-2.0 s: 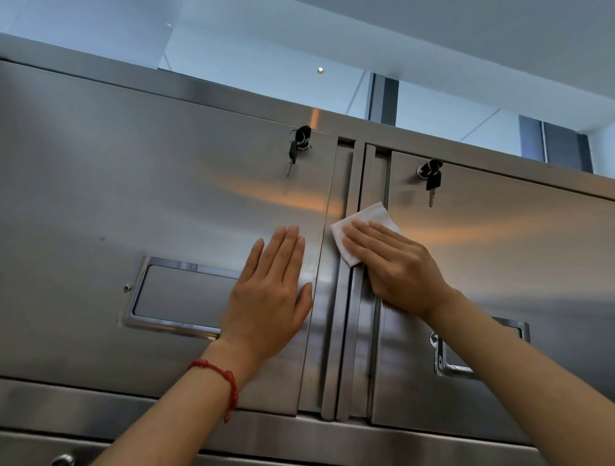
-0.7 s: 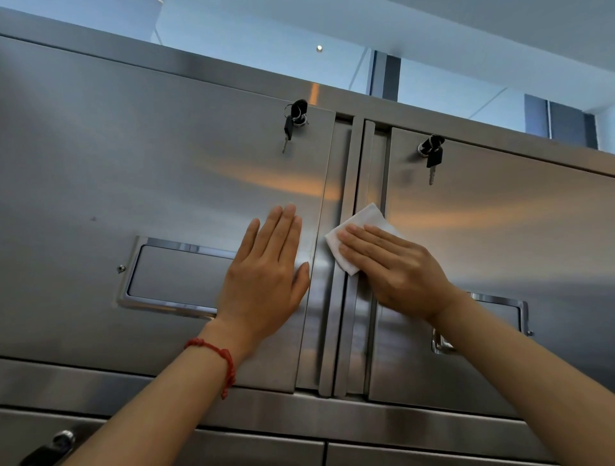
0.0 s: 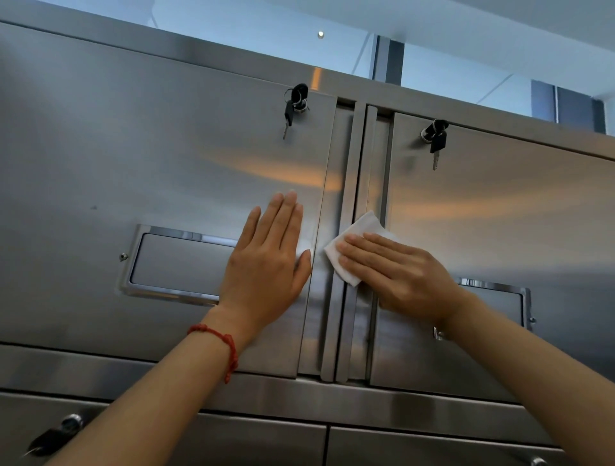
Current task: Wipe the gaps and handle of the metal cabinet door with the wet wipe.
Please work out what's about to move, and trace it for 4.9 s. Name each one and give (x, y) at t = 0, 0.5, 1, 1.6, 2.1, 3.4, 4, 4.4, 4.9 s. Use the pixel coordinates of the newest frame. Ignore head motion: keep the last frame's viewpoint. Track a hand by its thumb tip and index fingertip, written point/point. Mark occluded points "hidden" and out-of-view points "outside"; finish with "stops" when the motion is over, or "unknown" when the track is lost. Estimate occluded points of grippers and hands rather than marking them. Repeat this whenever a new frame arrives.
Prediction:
white folded wet wipe: (358, 247) (357, 255) (356, 253) (357, 281) (356, 286) (354, 278) (353, 285) (353, 316) (350, 324)
right hand: (353, 267)/(342, 248) (351, 274)/(341, 255) (350, 273)/(341, 252) (348, 306)/(339, 283) (348, 309)/(337, 287) (345, 299)/(336, 279) (344, 310)/(336, 288) (343, 343)/(332, 320) (340, 353)/(328, 328)

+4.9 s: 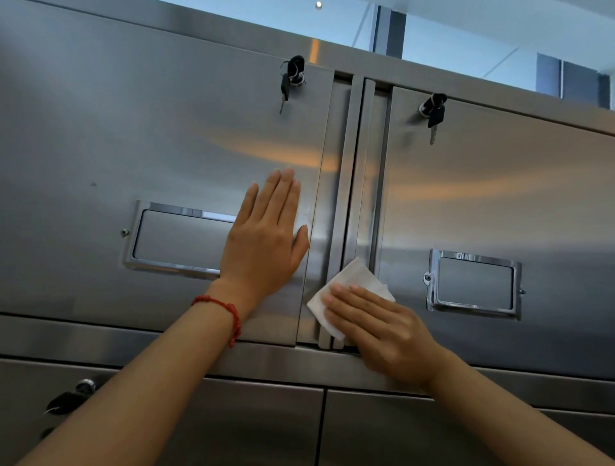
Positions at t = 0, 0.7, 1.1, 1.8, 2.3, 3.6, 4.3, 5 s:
white folded wet wipe: (347, 296) (347, 304) (344, 305) (345, 313) (347, 257) (347, 245) (349, 236) (348, 239)
right hand: (337, 324)/(325, 300) (340, 323)/(328, 308) (340, 324)/(326, 308) (337, 339)/(324, 317) (343, 278)/(332, 259) (342, 265)/(335, 243) (339, 257)/(334, 236) (340, 258)/(335, 237)

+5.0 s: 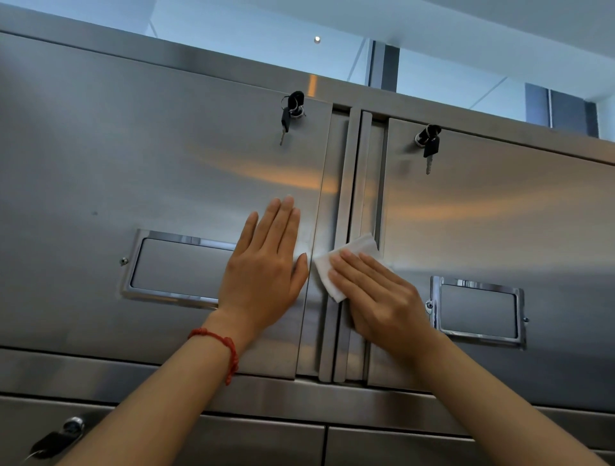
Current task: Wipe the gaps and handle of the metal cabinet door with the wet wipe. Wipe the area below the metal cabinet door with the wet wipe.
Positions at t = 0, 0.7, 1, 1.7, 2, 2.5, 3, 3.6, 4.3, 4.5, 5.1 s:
white folded wet wipe: (348, 266) (354, 195) (356, 174) (357, 183) (354, 212) (351, 262) (349, 311) (348, 351) (354, 416) (370, 456) outside
left hand: (304, 247)/(291, 207) (304, 248)/(291, 207) (307, 244)/(291, 209) (306, 244)/(291, 208) (306, 246)/(291, 207) (304, 247)/(291, 206) (304, 260)/(290, 217) (300, 293)/(289, 247) (296, 407)/(295, 353) (304, 449)/(304, 388) outside
right hand: (340, 285)/(335, 264) (356, 206)/(341, 191) (356, 186)/(343, 170) (353, 195)/(344, 178) (349, 226)/(342, 206) (342, 275)/(337, 256) (338, 331)/(331, 307) (332, 375)/(325, 350) (345, 443)/(335, 406) outside/(352, 440) outside

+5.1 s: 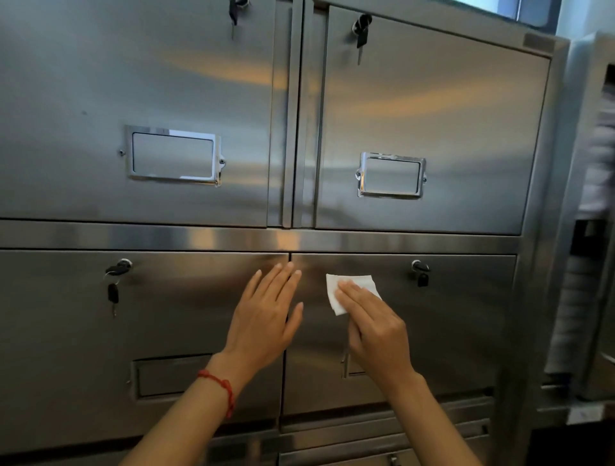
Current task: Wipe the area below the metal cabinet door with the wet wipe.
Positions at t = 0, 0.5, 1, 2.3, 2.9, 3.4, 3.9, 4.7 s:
white folded wet wipe: (351, 293) (432, 330) (444, 362) (369, 435) outside outside outside outside
left hand: (298, 300)/(293, 274) (371, 345)/(348, 316) (381, 380)/(349, 353) (283, 433)/(272, 413) outside outside outside outside
right hand: (351, 306)/(339, 286) (439, 348)/(417, 323) (455, 382)/(428, 354) (371, 456)/(360, 429) outside outside outside outside

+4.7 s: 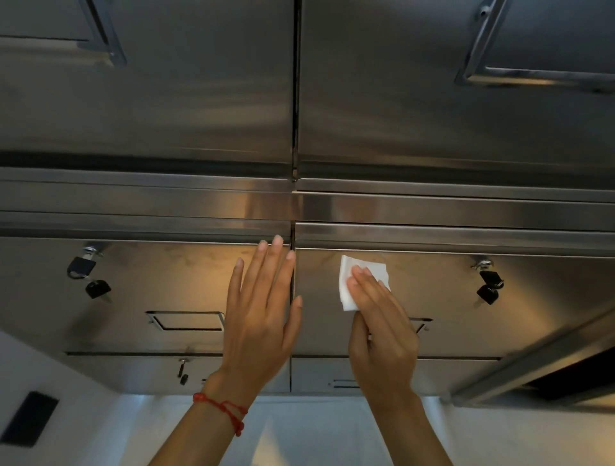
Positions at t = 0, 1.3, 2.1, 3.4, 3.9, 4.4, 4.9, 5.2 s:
white folded wet wipe: (363, 282) (329, 243) (326, 244) (330, 243) (338, 244) (328, 246) (386, 249) (400, 250)
left hand: (296, 288)/(287, 248) (292, 258)/(275, 215) (290, 258)/(275, 214) (292, 258)/(276, 215) (294, 261)/(276, 215) (293, 261)/(275, 214) (319, 279)/(309, 235) (341, 294)/(336, 251)
right hand: (364, 296)/(353, 275) (316, 253)/(308, 235) (311, 252)/(302, 232) (313, 250)/(305, 232) (326, 252)/(316, 233) (317, 252)/(306, 234) (370, 258)/(368, 238) (385, 259)/(383, 238)

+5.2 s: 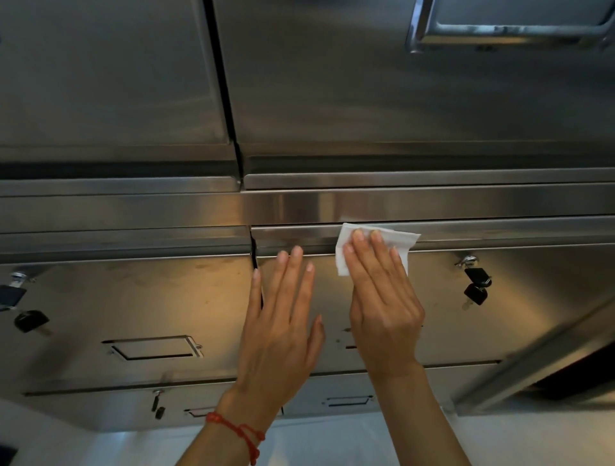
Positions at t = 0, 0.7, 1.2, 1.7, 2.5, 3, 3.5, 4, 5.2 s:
white folded wet wipe: (374, 251) (370, 249) (404, 248) (415, 247) (424, 248) (408, 246) (435, 245) (434, 246) (455, 245)
right hand: (358, 262)/(353, 239) (360, 258)/(346, 237) (392, 257)/(381, 236) (406, 257)/(391, 236) (415, 259)/(404, 237) (398, 258)/(390, 235) (418, 258)/(413, 235) (422, 260)/(414, 235) (445, 259)/(434, 235)

